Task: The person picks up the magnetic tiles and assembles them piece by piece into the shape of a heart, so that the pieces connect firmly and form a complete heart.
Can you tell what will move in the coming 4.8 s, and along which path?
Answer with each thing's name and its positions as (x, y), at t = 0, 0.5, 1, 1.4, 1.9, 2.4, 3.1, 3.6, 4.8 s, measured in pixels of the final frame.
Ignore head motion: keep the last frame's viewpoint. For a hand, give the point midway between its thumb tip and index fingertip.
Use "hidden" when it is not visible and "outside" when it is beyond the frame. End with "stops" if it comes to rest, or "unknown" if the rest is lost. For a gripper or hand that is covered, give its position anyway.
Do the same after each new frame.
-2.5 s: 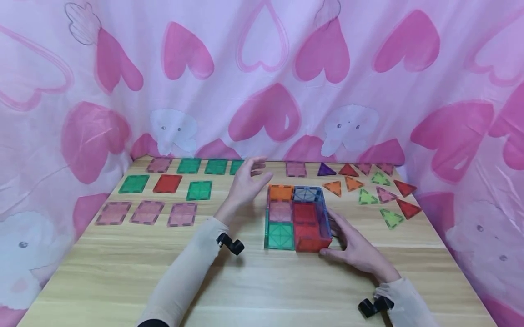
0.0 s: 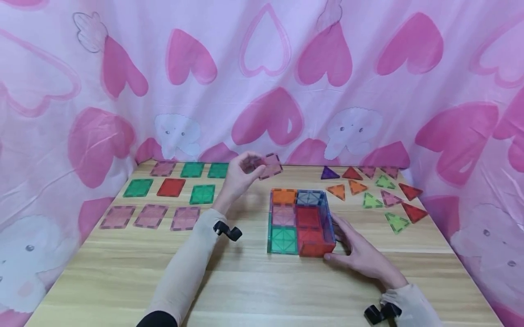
magnetic tile box: (300, 223) (300, 223) (300, 223) (300, 223) (300, 223) (297, 221) (291, 216) stops
pink square tile: (269, 166) (285, 214) (287, 240) (291, 251) (284, 247) (282, 247) (276, 241) stops
green square tile: (242, 171) (242, 171) (242, 171) (242, 171) (242, 171) (242, 171) (242, 171) (242, 171) (253, 180)
left hand: (267, 163) (285, 214) (290, 237) (289, 248) (292, 238) (272, 224) (252, 195) (253, 181) (255, 182)
right hand: (328, 233) (328, 233) (327, 233) (327, 232) (327, 232) (323, 232) (311, 220) stops

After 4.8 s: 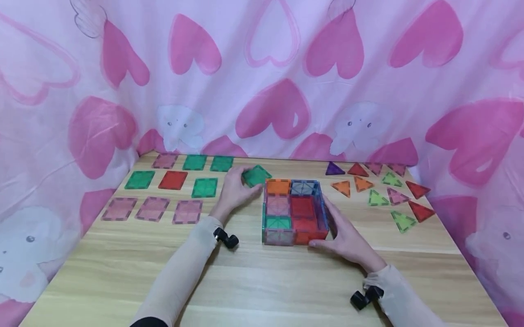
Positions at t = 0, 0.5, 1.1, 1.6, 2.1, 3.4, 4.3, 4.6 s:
green square tile: (256, 176) (277, 168) (308, 190) stops
green square tile: (205, 188) (205, 188) (205, 188) (205, 188) (205, 188) (218, 183) (278, 192) (278, 191)
left hand: (258, 177) (276, 169) (308, 191) (307, 192) (269, 163) (217, 182) (280, 191) (279, 190)

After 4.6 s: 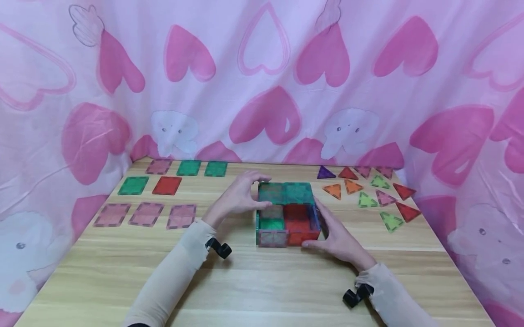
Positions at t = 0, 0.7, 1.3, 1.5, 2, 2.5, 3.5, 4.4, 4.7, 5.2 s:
pink square tile: (181, 216) (181, 216) (181, 216) (181, 216) (181, 216) (186, 215) (208, 210) (301, 216) stops
left hand: (272, 192) (273, 193) (253, 177) (228, 180) (188, 219) (185, 221) (204, 211) (298, 216) (303, 217) (303, 215)

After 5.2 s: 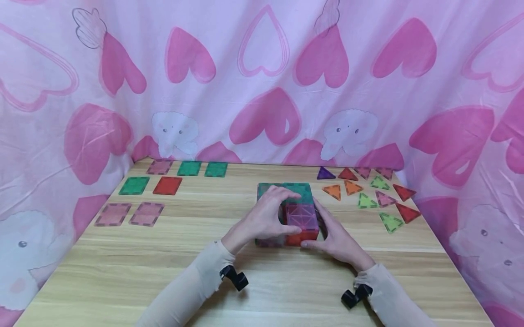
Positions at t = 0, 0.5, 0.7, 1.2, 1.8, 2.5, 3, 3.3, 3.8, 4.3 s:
green square tile: (216, 169) (216, 169) (216, 169) (216, 169) (219, 178) (223, 184) (228, 181) (241, 181) (268, 214) (271, 215)
left hand: (302, 215) (267, 175) (241, 169) (223, 181) (225, 187) (222, 182) (227, 179) (243, 180) (269, 212) (272, 215)

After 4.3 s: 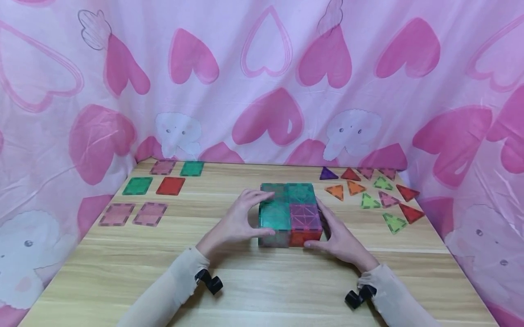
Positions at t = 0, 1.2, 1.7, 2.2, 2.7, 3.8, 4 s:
magnetic tile box: (290, 215) (271, 206) (243, 190) (235, 184) (233, 178) stops
pink square tile: (275, 240) (256, 226) (227, 206) (219, 200) (218, 194) stops
green square tile: (301, 193) (284, 184) (258, 171) (250, 165) (248, 160) stops
green square tile: (275, 192) (258, 184) (234, 171) (227, 165) (225, 159) stops
pink square tile: (305, 217) (286, 206) (257, 190) (248, 183) (245, 177) stops
green square tile: (275, 215) (256, 206) (229, 189) (221, 182) (220, 176) stops
orange triangle tile: (337, 192) (337, 192) (337, 192) (337, 192) (337, 192) (301, 205) (287, 213)
left hand: (275, 215) (257, 208) (227, 195) (219, 189) (218, 183) (275, 204) (286, 216)
right hand: (312, 221) (292, 215) (264, 197) (270, 196) (343, 196) (313, 215) (301, 224)

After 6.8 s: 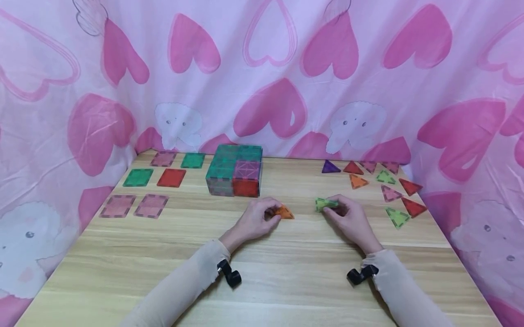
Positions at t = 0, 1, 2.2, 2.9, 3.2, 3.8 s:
lime green triangle tile: (325, 204) (299, 212) stops
lime green triangle tile: (397, 217) (397, 217) (395, 215) (368, 217) (366, 219) (348, 221)
right hand: (325, 208) (315, 207) (395, 210) (370, 220) (366, 221) (342, 224)

